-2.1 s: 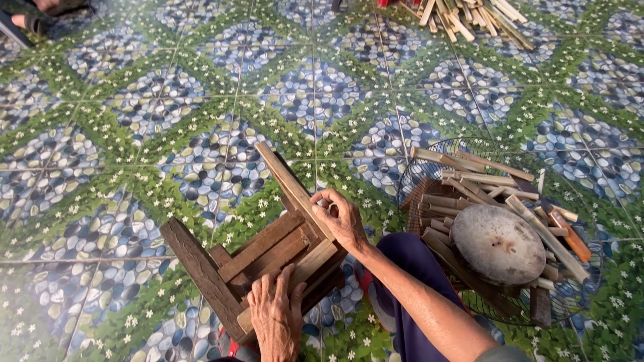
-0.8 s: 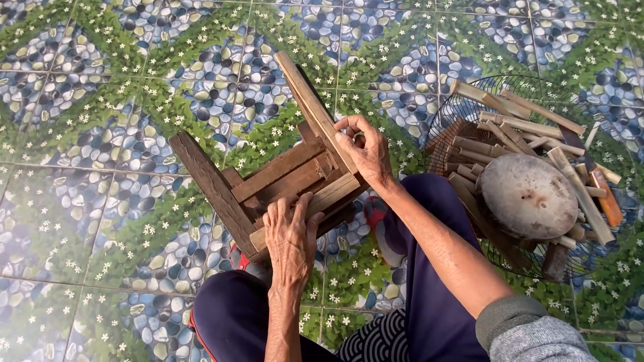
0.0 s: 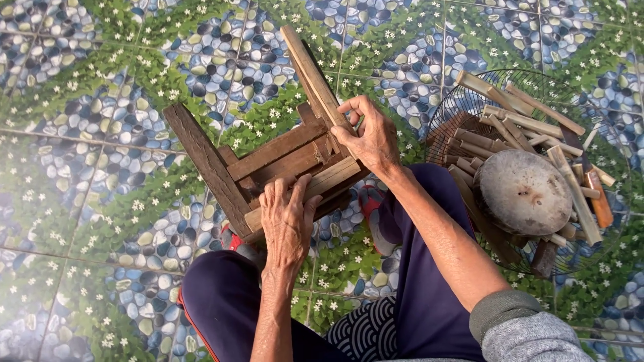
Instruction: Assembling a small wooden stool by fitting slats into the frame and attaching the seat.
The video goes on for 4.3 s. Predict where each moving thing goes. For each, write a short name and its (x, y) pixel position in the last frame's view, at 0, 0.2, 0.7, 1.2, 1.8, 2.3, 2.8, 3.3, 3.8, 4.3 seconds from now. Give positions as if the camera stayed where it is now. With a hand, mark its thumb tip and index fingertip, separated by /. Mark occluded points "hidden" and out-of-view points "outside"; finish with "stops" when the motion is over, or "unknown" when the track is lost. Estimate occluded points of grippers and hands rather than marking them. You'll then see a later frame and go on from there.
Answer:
long pale wooden slat: (320, 88) (317, 90) (318, 93) (318, 95) (319, 94) (322, 93) (326, 97) (327, 103) (324, 105) (325, 98)
left hand: (321, 196)/(308, 179) (318, 196)/(307, 180) (316, 197)/(304, 181) (317, 197)/(304, 182) (318, 198)/(305, 182) (317, 198)/(304, 183) (317, 198)/(305, 182) (315, 196)/(300, 175) (203, 201)/(199, 191) (229, 203)/(209, 192)
right hand: (335, 128)/(343, 111) (337, 135)/(343, 116) (339, 139)/(343, 120) (338, 144)/(345, 124) (331, 139)/(348, 112) (340, 137)/(346, 115) (342, 124)/(348, 114) (340, 126)/(346, 117) (314, 157)/(314, 154) (346, 126)/(348, 113)

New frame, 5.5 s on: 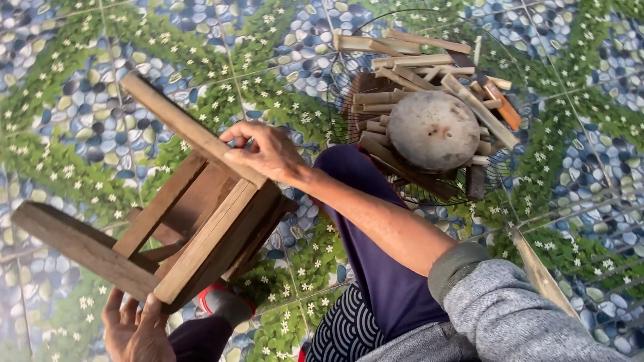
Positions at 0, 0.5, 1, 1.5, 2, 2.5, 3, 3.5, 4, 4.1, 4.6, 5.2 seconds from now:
dark wooden stool frame: (173, 221) (191, 203) (185, 209) (185, 211) (184, 209) stops
round wooden disc: (434, 130) (434, 130) (434, 130) (434, 130) (434, 130) (434, 130) (434, 130) (435, 125) (437, 80) (428, 62) (418, 65) (420, 57)
right hand: (228, 155)/(226, 141) (231, 142)/(228, 134) (236, 141)/(231, 138) (237, 146)/(232, 139) (237, 147)/(232, 139) (298, 110)/(289, 106) (443, 162)/(435, 167) (439, 152)/(436, 155) (454, 101)/(454, 105) (443, 80)/(440, 87) (430, 81)/(427, 91) (435, 73)/(430, 82)

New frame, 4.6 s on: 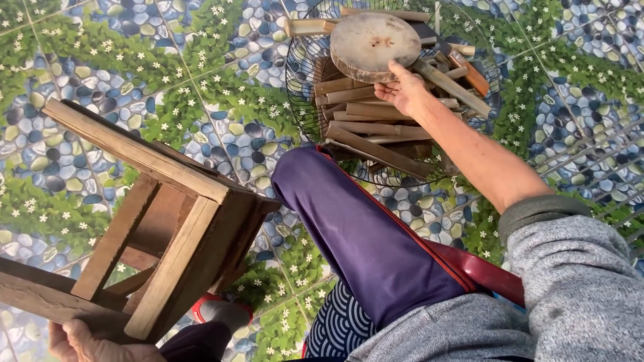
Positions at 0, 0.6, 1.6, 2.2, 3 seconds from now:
dark wooden stool frame: (144, 237) (143, 235) (143, 244) (129, 254) (93, 286)
long pale wooden slat: (136, 150) (136, 150) (140, 147) (112, 169) (54, 240)
short pale wooden slat: (172, 267) (172, 267) (176, 264) (162, 274) (134, 308)
bamboo strip: hidden hidden (396, 85) (285, 46) outside
left hand: (71, 320)/(53, 315) (70, 320)/(53, 309) (75, 319)/(57, 313) (60, 328)/(49, 319) outside/(24, 341)
right hand: (388, 62)/(387, 73) (391, 53)/(388, 62) (319, 71)/(327, 74) (298, 1)/(303, 3) outside

